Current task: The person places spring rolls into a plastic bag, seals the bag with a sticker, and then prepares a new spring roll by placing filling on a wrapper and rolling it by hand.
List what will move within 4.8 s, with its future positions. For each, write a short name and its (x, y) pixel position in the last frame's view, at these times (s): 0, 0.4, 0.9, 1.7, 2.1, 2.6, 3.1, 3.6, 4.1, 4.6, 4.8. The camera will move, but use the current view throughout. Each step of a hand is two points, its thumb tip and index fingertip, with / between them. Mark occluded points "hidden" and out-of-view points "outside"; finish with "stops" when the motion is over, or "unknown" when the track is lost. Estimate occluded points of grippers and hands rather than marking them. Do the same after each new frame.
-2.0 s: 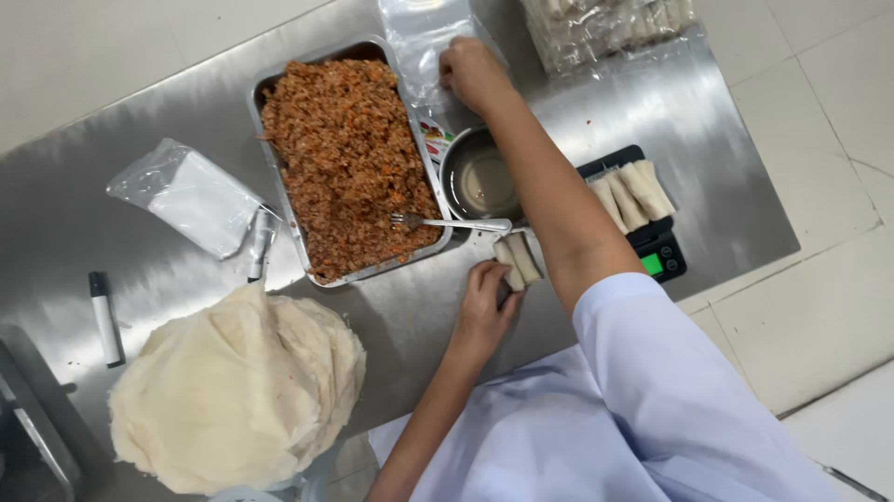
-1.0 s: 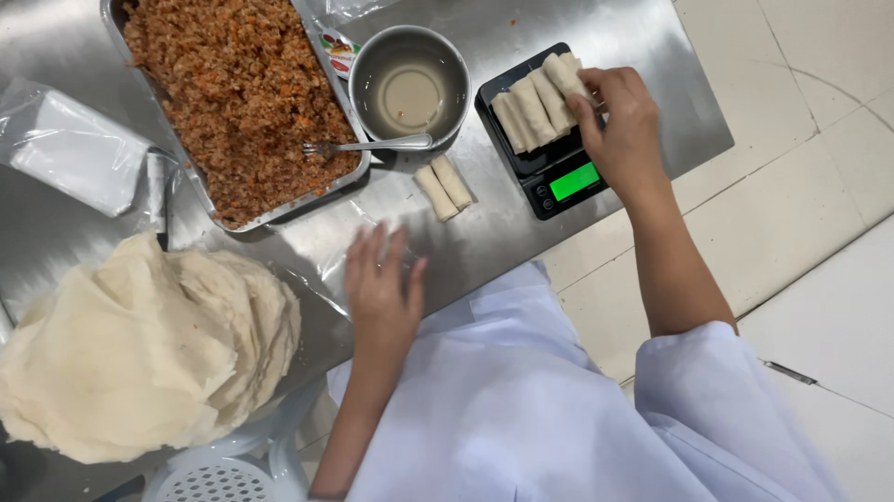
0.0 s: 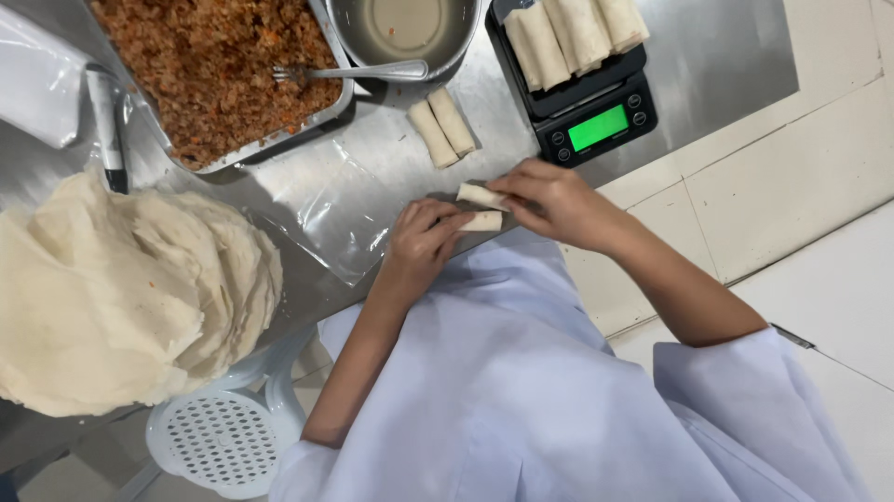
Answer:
spring roll: (475, 222) (467, 225) (467, 224) (463, 234) (463, 235) (461, 238) (462, 237) (462, 239) (460, 250) (460, 252) (452, 254)
spring roll: (483, 197) (473, 210) (475, 208) (472, 218) (472, 222) (471, 223) (472, 223) (470, 225) (470, 239) (471, 237) (461, 236)
spring roll: (545, 45) (545, 45) (534, 84) (474, 205) (473, 209) (473, 210) (473, 209) (472, 212) (474, 228) (473, 227) (461, 226)
spring roll: hidden hidden hidden (550, 38) (474, 192) (476, 193) (477, 192) (476, 196) (482, 214) (478, 211) (468, 208)
spring roll: hidden hidden hidden hidden (523, 49) (495, 135) (481, 167) (478, 179) (485, 202) (478, 198) (469, 197)
spring roll: hidden hidden hidden hidden (527, 53) (527, 53) (527, 53) (495, 77) (482, 190) (469, 191) (455, 198)
left hand: (467, 228)/(474, 215) (465, 225)/(459, 190) (463, 232)/(460, 204) (465, 240)/(453, 189) (466, 241)/(448, 181) (467, 245)/(447, 183) (466, 243)/(446, 180) (463, 244)/(446, 174) (464, 258)/(460, 185) (469, 248)/(450, 187) (466, 247)/(438, 210)
right hand: (504, 204)/(491, 189) (485, 213)/(472, 208) (560, 106)/(555, 75) (550, 86)/(548, 70) (487, 198)/(479, 191) (511, 155)/(505, 124) (495, 173)/(481, 158) (519, 86)/(511, 51) (508, 196)/(490, 181) (472, 280)/(472, 182) (444, 262)/(461, 187)

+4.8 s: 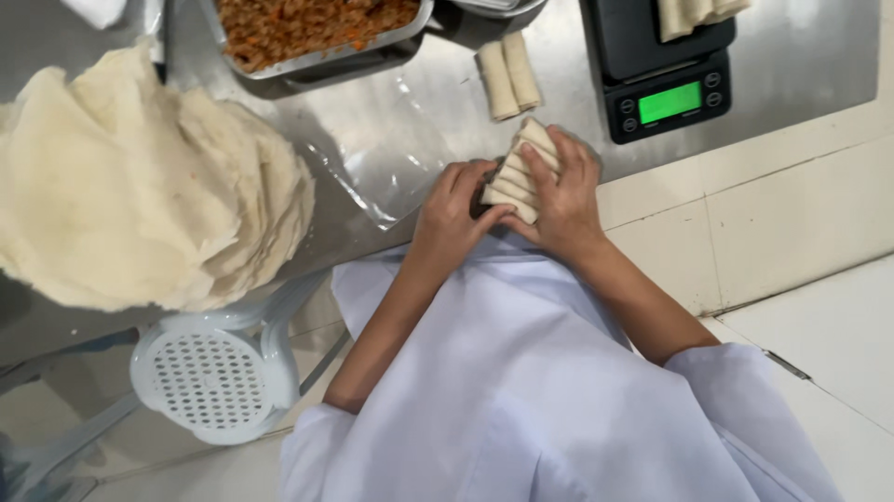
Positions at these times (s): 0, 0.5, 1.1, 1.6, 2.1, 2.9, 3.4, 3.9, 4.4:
clear plastic bag: (374, 149) (374, 135) (376, 147) (370, 142) (390, 145) (391, 143) (400, 158) (405, 155) (383, 156)
spring roll: (508, 205) (508, 207) (481, 239) (459, 264) (467, 263) (466, 255) (458, 227) (435, 226) (374, 213)
spring roll: (514, 192) (512, 194) (481, 224) (456, 249) (465, 249) (464, 240) (461, 215) (444, 216) (388, 213)
spring roll: (521, 179) (517, 182) (481, 211) (454, 237) (461, 237) (460, 227) (464, 203) (452, 207) (402, 213)
spring roll: (527, 165) (520, 171) (480, 200) (451, 224) (459, 225) (459, 215) (468, 192) (461, 198) (414, 210)
spring roll: (532, 151) (521, 161) (474, 192) (447, 214) (455, 215) (457, 203) (471, 183) (466, 189) (426, 209)
spring roll: (538, 135) (511, 159) (449, 197) (425, 219) (438, 219) (446, 208) (463, 188) (463, 190) (429, 216)
left hand: (515, 206)/(495, 161) (401, 192)/(398, 192) (423, 211)/(404, 195) (428, 199)/(416, 205) (428, 199)/(417, 205) (435, 197)/(424, 200) (427, 226)/(424, 232) (427, 228)/(428, 225) (431, 249)/(370, 220)
right hand: (489, 218)/(524, 141) (496, 211)/(519, 142) (464, 246)/(468, 178) (445, 270)/(434, 212) (453, 268)/(443, 213) (450, 260)/(444, 202) (447, 226)/(462, 179) (462, 237)/(468, 191) (455, 200)/(449, 186)

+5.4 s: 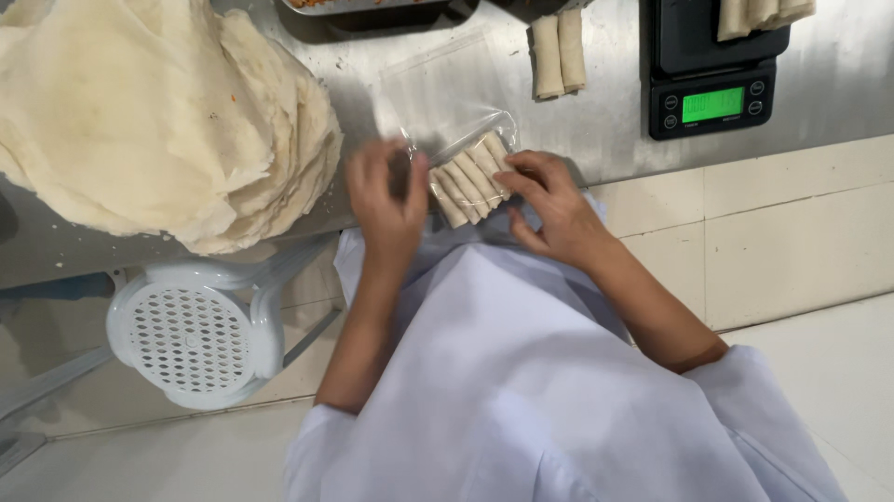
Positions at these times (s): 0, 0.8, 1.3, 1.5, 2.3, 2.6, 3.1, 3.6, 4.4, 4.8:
clear plastic bag: (450, 123) (425, 120) (419, 128) (408, 135) (402, 133) (407, 130) (417, 148) (415, 148) (431, 171) (443, 143)
spring roll: (447, 204) (436, 190) (449, 201) (426, 182) (370, 162) (378, 150) (377, 150) (377, 156) (408, 195) (422, 168)
spring roll: (458, 195) (448, 181) (455, 186) (432, 169) (389, 156) (393, 146) (392, 148) (391, 150) (417, 183) (435, 156)
spring roll: (469, 188) (458, 172) (458, 172) (439, 158) (404, 153) (408, 144) (406, 144) (404, 144) (426, 171) (442, 143)
spring roll: (479, 179) (465, 162) (464, 160) (446, 147) (419, 152) (422, 143) (420, 141) (417, 139) (434, 159) (449, 128)
spring roll: (489, 167) (474, 151) (470, 143) (456, 132) (438, 148) (439, 141) (436, 136) (432, 132) (445, 146) (460, 113)
spring roll: (500, 156) (484, 139) (477, 129) (466, 123) (455, 151) (456, 143) (447, 128) (448, 128) (452, 132) (468, 99)
left hand: (425, 156)/(406, 143) (454, 218)/(449, 205) (458, 219)/(458, 221) (457, 227)/(458, 232) (467, 191)/(442, 169) (465, 174)/(446, 161) (453, 150)/(448, 152) (457, 169)/(441, 176) (387, 142)/(381, 167) (392, 170)/(364, 159)
right hand: (509, 203)/(497, 175) (448, 227)/(470, 170) (453, 204)/(468, 164) (425, 181)/(448, 147) (479, 179)/(477, 177) (479, 193)/(478, 193) (483, 204)/(480, 207) (474, 183)/(476, 189) (460, 192)/(463, 177) (484, 176)/(483, 167)

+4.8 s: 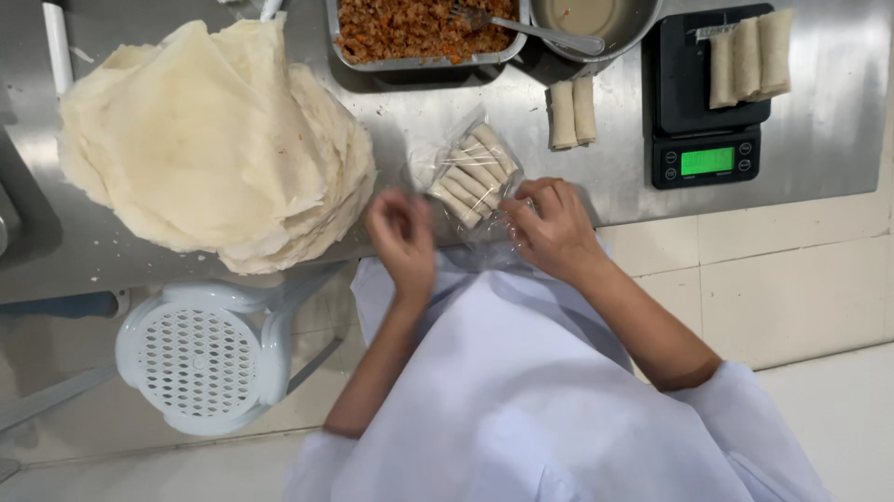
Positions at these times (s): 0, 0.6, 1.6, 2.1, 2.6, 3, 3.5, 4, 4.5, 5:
clear plastic bag: (472, 184) (446, 199) (463, 181) stops
spring roll: (454, 205) (415, 200) (414, 176) stops
spring roll: (465, 195) (429, 194) (428, 172) stops
spring roll: (472, 184) (439, 187) (441, 164) stops
spring roll: (479, 172) (450, 180) (453, 157) stops
spring roll: (486, 159) (461, 173) (465, 151) stops
spring roll: (494, 148) (473, 165) (478, 143) stops
spring roll: (775, 50) (775, 50) (787, 52) (646, 191) (583, 210) (584, 209) (583, 210) (577, 213) (575, 213) (572, 223)
spring roll: (747, 57) (747, 57) (747, 57) (747, 57) (628, 151) (590, 194) (594, 196) (586, 200) (584, 200) (580, 210)
spring roll: hidden hidden hidden (788, 55) (788, 55) (788, 55) (611, 169) (597, 185) (599, 184) (593, 197)
spring roll: (722, 70) (722, 70) (722, 70) (722, 70) (722, 70) (722, 70) (722, 70) (722, 70) (612, 163) (597, 185)
left hand: (422, 205)/(397, 195) (457, 266)/(441, 250) (452, 223)/(462, 207) (647, 173)/(677, 158) (575, 210)/(580, 185) (572, 209)/(579, 170) (577, 214)/(579, 184) (570, 217)/(572, 169) (569, 218)/(566, 159) (563, 230)/(573, 159)
right hand: (507, 215)/(506, 207) (456, 228)/(471, 224) (745, 87)/(782, 89) (655, 183)/(644, 174) (644, 169)/(646, 151) (650, 167)/(654, 154) (630, 176)/(616, 159) (606, 195)/(595, 179) (634, 179)/(623, 153) (739, 93)/(761, 65)

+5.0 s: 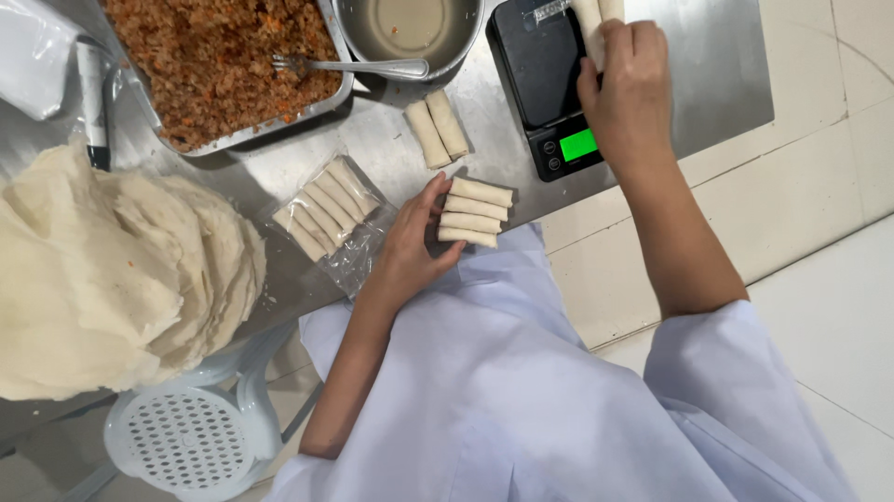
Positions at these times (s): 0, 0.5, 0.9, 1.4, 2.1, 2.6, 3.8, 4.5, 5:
spring roll: (468, 237) (468, 236) (467, 237) (470, 243) (469, 243) (468, 244) (414, 300) (402, 281) (356, 293)
spring roll: (471, 223) (471, 222) (470, 223) (471, 229) (471, 231) (464, 233) (403, 296) (397, 277) (362, 294)
spring roll: (476, 209) (476, 208) (476, 209) (477, 216) (477, 216) (466, 217) (406, 276) (402, 258) (376, 283)
spring roll: (482, 192) (481, 190) (479, 194) (481, 202) (481, 203) (466, 206) (404, 269) (401, 249) (385, 281)
spring roll: (592, 31) (556, 73) (477, 174) (484, 185) (482, 186) (469, 191) (406, 254) (405, 233) (399, 272)
spring roll: (613, 14) (613, 14) (613, 14) (602, 29) (478, 174) (456, 212) (358, 327) (363, 291) (362, 327)
left hand: (462, 245)/(444, 177) (464, 243)/(443, 176) (463, 241)/(440, 171) (466, 248)/(444, 167) (464, 249)/(442, 166) (473, 252)/(466, 162) (396, 299)/(387, 301) (401, 299)/(398, 307) (389, 316)/(352, 295)
right hand: (595, 62)/(602, 31) (573, 89)/(570, 63) (499, 186)/(481, 174) (596, 58)/(617, 29) (501, 175)/(478, 158) (455, 254)/(461, 181) (403, 302)/(406, 257) (396, 281)/(408, 241) (424, 278)/(434, 257)

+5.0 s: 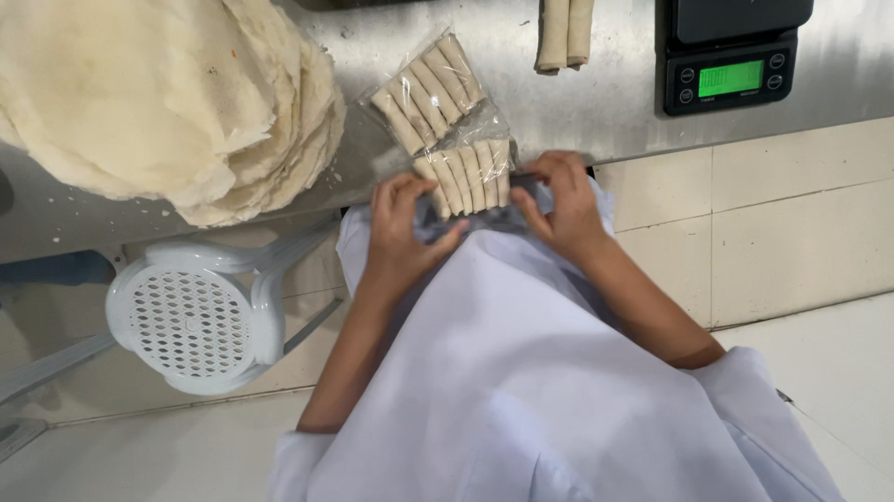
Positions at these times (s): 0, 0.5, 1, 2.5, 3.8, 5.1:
clear plastic bag: (444, 123) (463, 127) (465, 130) (441, 100) (427, 90) (439, 116)
spring roll: (397, 121) (414, 115) (417, 116) (386, 100) (381, 89) (383, 123)
spring roll: (412, 112) (431, 109) (434, 109) (399, 89) (395, 78) (394, 108)
spring roll: (425, 102) (446, 104) (448, 103) (415, 78) (408, 63) (401, 93)
spring roll: (437, 91) (462, 98) (464, 97) (429, 67) (423, 54) (411, 81)
spring roll: (448, 79) (477, 92) (479, 91) (444, 56) (438, 45) (422, 67)
spring roll: (461, 68) (492, 85) (495, 83) (458, 47) (454, 32) (434, 52)
spring roll: (433, 188) (438, 178) (448, 185) hidden hidden (435, 169)
spring roll: (447, 184) (451, 170) (460, 179) hidden hidden (446, 156)
spring roll: (460, 180) (463, 165) (473, 173) hidden hidden (456, 143)
spring roll: (474, 177) (477, 162) (487, 165) hidden hidden (467, 130)
spring roll: (487, 174) (493, 157) (500, 158) hidden hidden (477, 117)
spring roll: (501, 172) (508, 154) (514, 150) hidden hidden (489, 106)
colorful printed sticker label: hidden hidden hidden hidden (474, 131) (498, 167)
left hand: (460, 223)/(431, 187) (511, 190)/(496, 184) (462, 212)/(444, 187) (483, 159)/(474, 156) (459, 162)/(437, 130) (484, 197)/(482, 197)
right hand: (510, 189)/(526, 169) (533, 195)/(532, 197) (473, 210)/(481, 178) outside (470, 151)/(470, 118) (511, 163)/(513, 159)

